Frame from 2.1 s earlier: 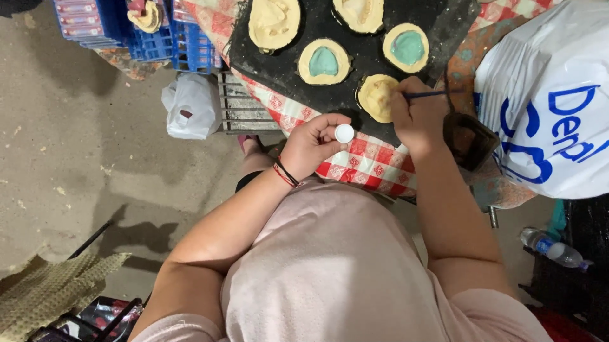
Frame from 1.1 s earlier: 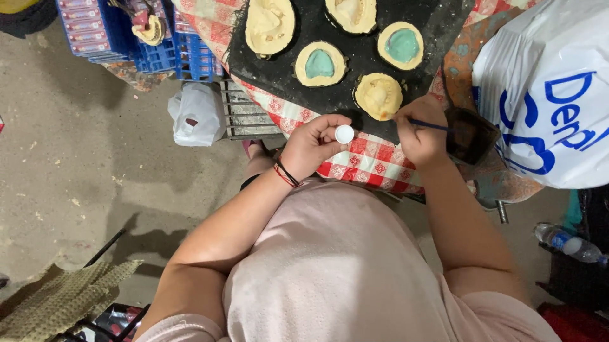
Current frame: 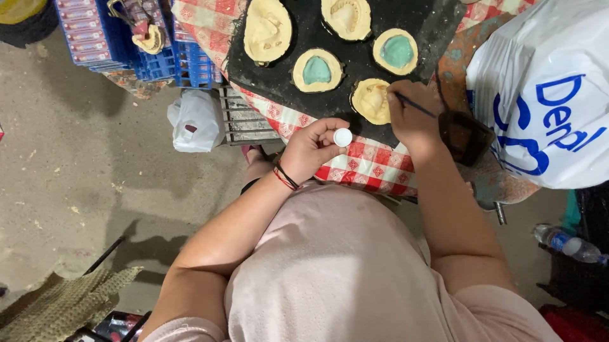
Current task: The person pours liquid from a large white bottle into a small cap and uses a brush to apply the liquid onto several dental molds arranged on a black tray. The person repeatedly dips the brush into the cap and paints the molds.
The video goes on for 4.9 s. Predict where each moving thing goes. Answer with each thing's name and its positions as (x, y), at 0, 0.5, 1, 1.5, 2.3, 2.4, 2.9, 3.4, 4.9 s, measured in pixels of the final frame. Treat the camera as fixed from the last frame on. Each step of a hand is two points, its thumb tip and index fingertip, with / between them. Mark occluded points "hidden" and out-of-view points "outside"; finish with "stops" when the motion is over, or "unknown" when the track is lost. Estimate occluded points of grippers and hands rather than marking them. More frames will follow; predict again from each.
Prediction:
small white bottle cap: (343, 138) (345, 138) (344, 137) (347, 140) (343, 129) (339, 127) (331, 124) (309, 116) (310, 121)
blue-handled paintbrush: (411, 103) (413, 98) (415, 72) (442, 63) (411, 137) (406, 147) (380, 132) (362, 69) (347, 53)
left hand: (344, 151)/(347, 127) (348, 152)/(350, 128) (347, 151)/(349, 127) (349, 151)/(351, 129) (347, 143)/(348, 119) (342, 139)/(342, 116) (333, 135)/(332, 115) (315, 128)/(309, 106) (314, 132)/(312, 110)
right hand: (392, 92)/(388, 91) (389, 83)/(384, 85) (387, 77)/(383, 79) (414, 64)/(404, 80) (380, 128)/(373, 127) (372, 139)/(365, 132) (348, 129)/(342, 126) (335, 74)/(332, 86) (327, 57)/(347, 80)

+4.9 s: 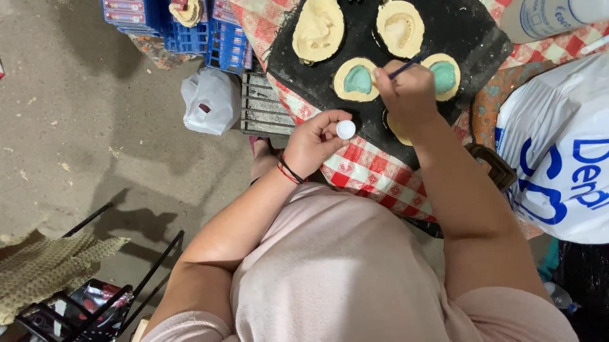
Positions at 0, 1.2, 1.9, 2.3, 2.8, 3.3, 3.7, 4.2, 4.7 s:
small white bottle cap: (345, 129) (343, 119) (356, 141) (358, 144) (356, 144) (354, 143) stops
blue-handled paintbrush: (400, 69) (443, 99) (407, 90) (415, 66) (399, 39) (388, 51) (391, 61) (398, 56) (363, 40)
left hand: (347, 140)/(350, 119) (347, 132)/(342, 107) (358, 152)/(360, 132) (358, 154)/(361, 137) (357, 155)/(360, 137) (354, 154)/(356, 135) stops
right hand: (379, 69)/(392, 96) (409, 91)/(397, 97) (386, 83)/(379, 87) (390, 61)/(383, 67) (378, 53)/(375, 62) (374, 56)/(374, 60) (371, 74)/(364, 79) (372, 67)/(365, 70) (349, 54)/(348, 59)

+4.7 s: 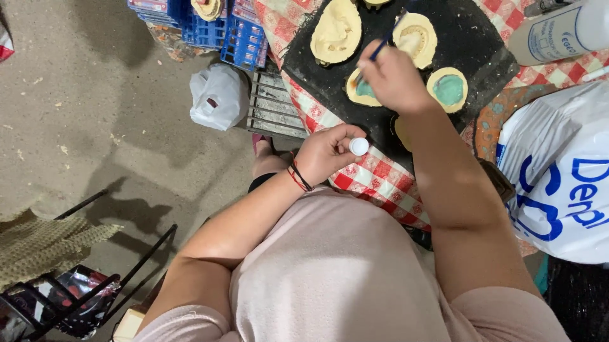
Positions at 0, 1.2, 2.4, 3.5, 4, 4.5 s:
small white bottle cap: (359, 146) (359, 143) (348, 137) (348, 155) (347, 140) (347, 141)
blue-handled paintbrush: (379, 48) (418, 105) (438, 108) (410, 91) (399, 55) (355, 39)
left hand: (358, 156)/(363, 139) (361, 157)/(364, 137) (351, 148)/(349, 129) (348, 166)/(352, 150) (349, 151)/(348, 136) (349, 153)/(349, 139)
right hand: (364, 60)/(363, 65) (401, 88)/(395, 90) (403, 100)/(391, 109) (391, 86)/(385, 87) (379, 62)/(376, 65) (354, 57)/(364, 56)

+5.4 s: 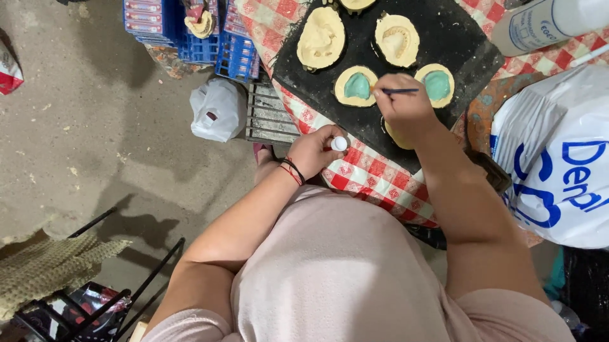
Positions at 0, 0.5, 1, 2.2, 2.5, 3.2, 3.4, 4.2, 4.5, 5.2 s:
small white bottle cap: (339, 143) (339, 144) (338, 145) (342, 144) (342, 138) (356, 118) (398, 104) (458, 149) (456, 152) (454, 159)
blue-handled paintbrush: (394, 91) (400, 107) (376, 64) (420, 70) (574, 89) (588, 38) outside outside outside outside
large white plastic bottle: (548, 23) (548, 23) (548, 23) (548, 23) (548, 23) (570, 13) (575, 28) outside outside outside
left hand: (341, 155)/(342, 139) (341, 156)/(342, 141) (342, 156)/(339, 143) (346, 156)/(346, 138) (342, 151)/(343, 131) (359, 133)/(359, 109) (400, 123)/(407, 84) (454, 170)/(482, 127) (452, 172)/(476, 129) (450, 177)/(473, 137)
right hand: (375, 91)/(374, 94) (382, 98)/(380, 103) (356, 81)/(349, 85) (399, 79)/(396, 82) (586, 55)/(585, 35) (555, 6)/outside (540, 28)/outside (553, 122)/outside (580, 145)/outside (592, 131)/outside

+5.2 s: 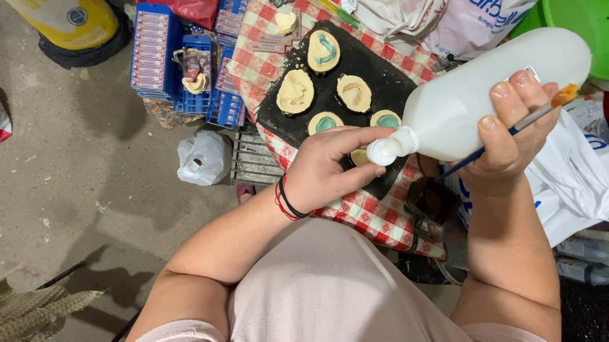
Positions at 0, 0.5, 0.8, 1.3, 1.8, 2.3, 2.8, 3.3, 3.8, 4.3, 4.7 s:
small white bottle cap: (382, 152) (383, 150) (375, 147) (312, 157) (327, 141) (341, 133) (340, 133) (333, 135) (337, 136) (338, 138) (340, 141)
blue-handled paintbrush: (506, 135) (479, 130) (485, 129) (502, 84) (493, 88) (407, 132) (391, 124) (380, 63) (384, 59) (401, 68) (409, 79)
large white plastic bottle: (495, 93) (447, 122) (450, 113) (489, 69) (473, 77) stops
left hand: (381, 166)/(390, 136) (384, 165)/(393, 135) (375, 164)/(380, 127) (314, 171)/(314, 145) (326, 152)/(329, 131) (347, 144)/(347, 119) (342, 145)/(345, 122) (334, 146)/(336, 126) (339, 146)/(341, 126) (340, 148)/(342, 129) (341, 151)/(344, 132)
right hand: (462, 130)/(485, 122) (410, 151)/(465, 117) (420, 113)/(489, 94) (477, 63)/(524, 66) (485, 68)/(531, 73) (372, 128)/(368, 130) (361, 121)/(358, 127) (370, 65)/(367, 66) (374, 61)/(371, 61) (389, 68)/(387, 70) (393, 81)/(390, 84)

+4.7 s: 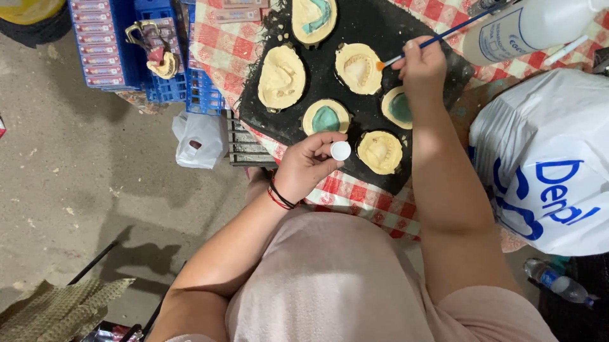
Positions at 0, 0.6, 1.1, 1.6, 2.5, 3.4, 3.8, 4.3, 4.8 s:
small white bottle cap: (340, 150) (339, 149) (340, 148) (336, 133) (327, 135) (336, 144) (333, 144) (329, 142) (330, 140)
blue-handled paintbrush: (433, 40) (397, 102) (401, 100) (415, 133) (387, 76) (406, 56) (368, 42) (360, 37) (370, 38)
left hand: (343, 162)/(345, 138) (340, 162)/(342, 135) (342, 162)/(344, 136) (340, 146)/(338, 119) (332, 148)/(329, 122) (340, 156)/(341, 132) (337, 157)/(338, 132) (334, 156)/(332, 130) (334, 154)/(333, 128)
right hand: (411, 44)/(406, 48) (379, 94)/(377, 94) (377, 91)/(374, 90) (381, 122)/(371, 121) (371, 79)/(367, 91) (391, 74)/(384, 80) (367, 54)/(364, 65) (365, 52)/(371, 61) (370, 49)/(378, 58)

